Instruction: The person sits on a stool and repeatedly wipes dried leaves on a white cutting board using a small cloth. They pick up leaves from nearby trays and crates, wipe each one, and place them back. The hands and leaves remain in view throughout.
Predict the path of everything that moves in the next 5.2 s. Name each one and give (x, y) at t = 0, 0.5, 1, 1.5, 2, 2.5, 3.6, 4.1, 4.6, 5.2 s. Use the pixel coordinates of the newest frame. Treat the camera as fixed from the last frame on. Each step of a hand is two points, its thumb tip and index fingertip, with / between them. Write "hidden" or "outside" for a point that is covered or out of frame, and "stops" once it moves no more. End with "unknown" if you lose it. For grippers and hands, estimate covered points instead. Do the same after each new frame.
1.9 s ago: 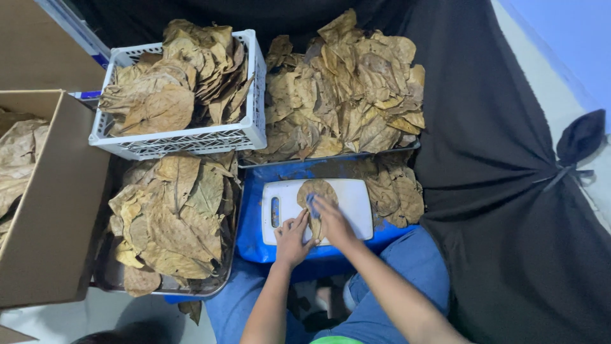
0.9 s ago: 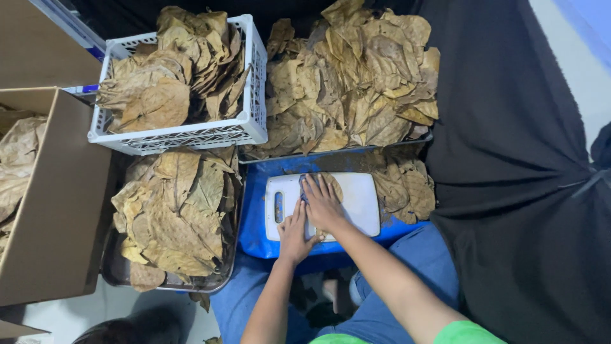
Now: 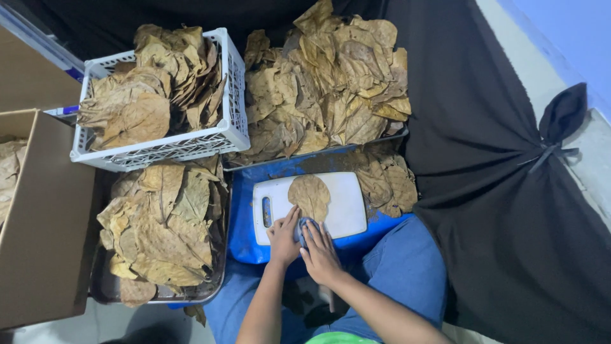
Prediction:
small blue cloth: (305, 228) (307, 197) (308, 184) (304, 221) (310, 195) (314, 182) (300, 186) (303, 194) (303, 211) (294, 182)
right hand: (301, 248)/(303, 226) (302, 217)/(306, 195) (312, 196)/(307, 179) (310, 240)/(304, 225) (309, 213)/(310, 192) (320, 195)/(313, 181) (300, 202)/(299, 182) (312, 206)/(302, 197) (300, 230)/(299, 212) (301, 194)/(290, 180)

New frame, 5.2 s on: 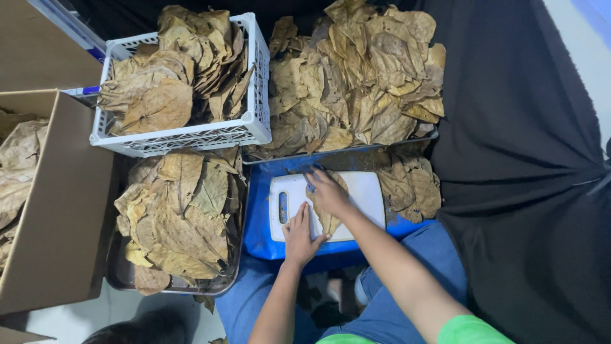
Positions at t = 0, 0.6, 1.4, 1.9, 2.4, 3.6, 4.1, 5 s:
small blue cloth: (312, 178) (350, 188) (341, 181) (356, 200) (321, 229) (335, 195) (316, 228) (317, 198)
brown teardrop-shaped dried leaf: (327, 201) (317, 203) (324, 197) (323, 205) (324, 201) (322, 207) (324, 203) (320, 212)
left hand: (331, 236)/(308, 205) (321, 225)/(296, 208) (311, 232)/(315, 222) (333, 241)/(330, 227) (319, 244)/(315, 223) (328, 244)/(315, 214) (316, 245)/(305, 210) (326, 248)/(305, 214)
right hand: (318, 191)/(307, 175) (308, 202)/(295, 196) (342, 203)/(339, 189) (359, 212)/(352, 197) (327, 246)/(317, 235) (341, 208)/(332, 194) (312, 244)/(316, 223) (327, 214)/(313, 200)

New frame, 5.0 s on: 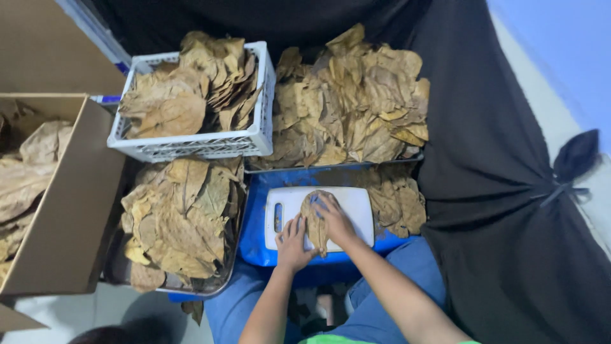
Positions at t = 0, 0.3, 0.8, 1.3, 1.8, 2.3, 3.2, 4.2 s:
small blue cloth: (317, 203) (314, 234) (310, 214) (308, 194) (312, 231) (310, 213) (310, 228) (325, 194)
right hand: (325, 219)/(312, 205) (311, 252)/(311, 235) (308, 233)/(308, 212) (311, 210)/(304, 192) (321, 242)/(306, 236) (307, 231)/(305, 212) (319, 240)/(307, 230) (328, 209)/(323, 191)

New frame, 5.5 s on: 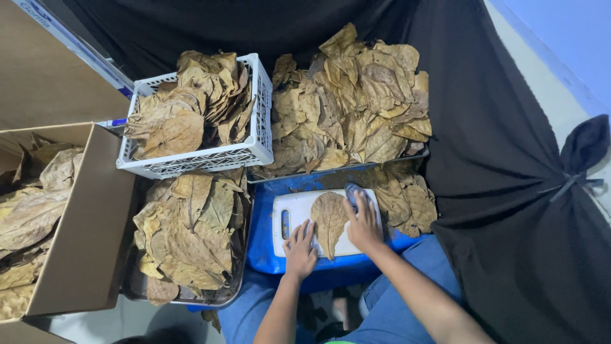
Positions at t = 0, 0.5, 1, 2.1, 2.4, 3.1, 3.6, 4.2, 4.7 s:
brown teardrop-shaped dried leaf: (329, 218) (328, 217) (196, 204) (191, 203) stops
yellowish round dried leaf: hidden hidden hidden (318, 112) (324, 79) (311, 226) (311, 223) (314, 227) (323, 224)
tan elongated dried leaf: hidden hidden hidden hidden (348, 76) (341, 211) (335, 213) (342, 181) (323, 116)
left hand: (316, 248)/(315, 223) (314, 238)/(302, 222) (324, 245)/(310, 223) (317, 240)/(313, 223) (318, 240)/(314, 223) (323, 253)/(315, 252) (318, 236)/(310, 231) (313, 241)/(311, 241) (322, 242)/(302, 224)
right hand: (351, 220)/(345, 198) (325, 243)/(313, 228) (217, 242)/(188, 230) (338, 137)/(333, 120) (342, 108)/(341, 87) (329, 249)/(327, 225) (353, 254)/(336, 230) (358, 202)/(353, 198) (348, 156)/(347, 137)

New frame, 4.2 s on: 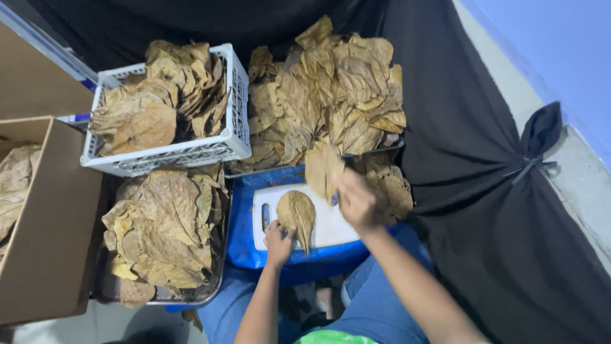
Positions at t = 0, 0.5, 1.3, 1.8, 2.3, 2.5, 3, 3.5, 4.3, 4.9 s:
small blue cloth: (335, 198) (335, 198) (333, 208) (307, 216) (305, 192) (306, 191) (296, 222) (306, 197) (298, 228) (306, 200)
tan elongated dried leaf: (323, 168) (300, 106) stops
left hand: (295, 226)/(293, 227) (303, 227)/(284, 210) (306, 232)/(299, 211) (302, 234)/(289, 205) (301, 233)/(294, 212) (300, 233)/(298, 215) (298, 238)/(295, 215) (302, 240)/(295, 212) stops
right hand: (336, 183)/(332, 180) (328, 142)/(326, 124) (342, 218)/(335, 204) (303, 236)/(303, 218) (299, 211)/(301, 192) (309, 207)/(306, 191) (298, 242)/(297, 226) (296, 216)/(303, 197) (304, 239)/(294, 233) (294, 223)/(302, 202)

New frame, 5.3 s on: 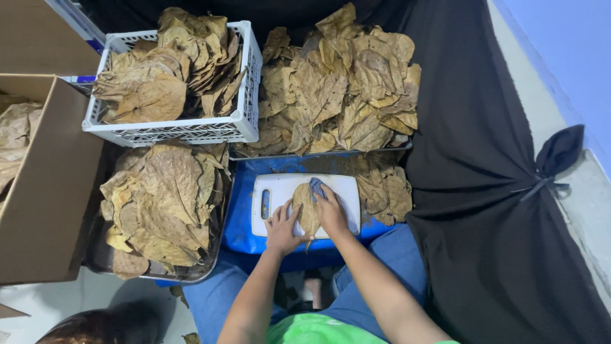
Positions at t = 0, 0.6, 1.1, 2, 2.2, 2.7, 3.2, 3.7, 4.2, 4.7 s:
small blue cloth: (318, 189) (304, 220) (301, 190) (302, 219) (302, 210) (299, 186) (305, 222) (303, 208) (301, 188) (308, 224)
yellowish round dried leaf: (307, 205) (313, 202) (316, 201) (314, 202) (315, 200) (317, 200) (315, 198) (318, 199) stops
left hand: (316, 238)/(301, 204) (303, 234)/(296, 201) (310, 238)/(295, 202) (303, 234)/(294, 202) (302, 230)/(293, 200) (314, 239)/(297, 203) (311, 238)/(304, 209) (304, 233)/(295, 202) (314, 239)/(302, 207) (315, 238)/(304, 211)
right hand: (318, 202)/(314, 194) (298, 239)/(300, 221) (298, 211)/(297, 190) (298, 237)/(298, 220) (297, 230)/(295, 210) (305, 204)/(297, 185) (316, 236)/(303, 227) (300, 227)/(300, 208) (307, 207)/(299, 186) (315, 235)/(308, 218)

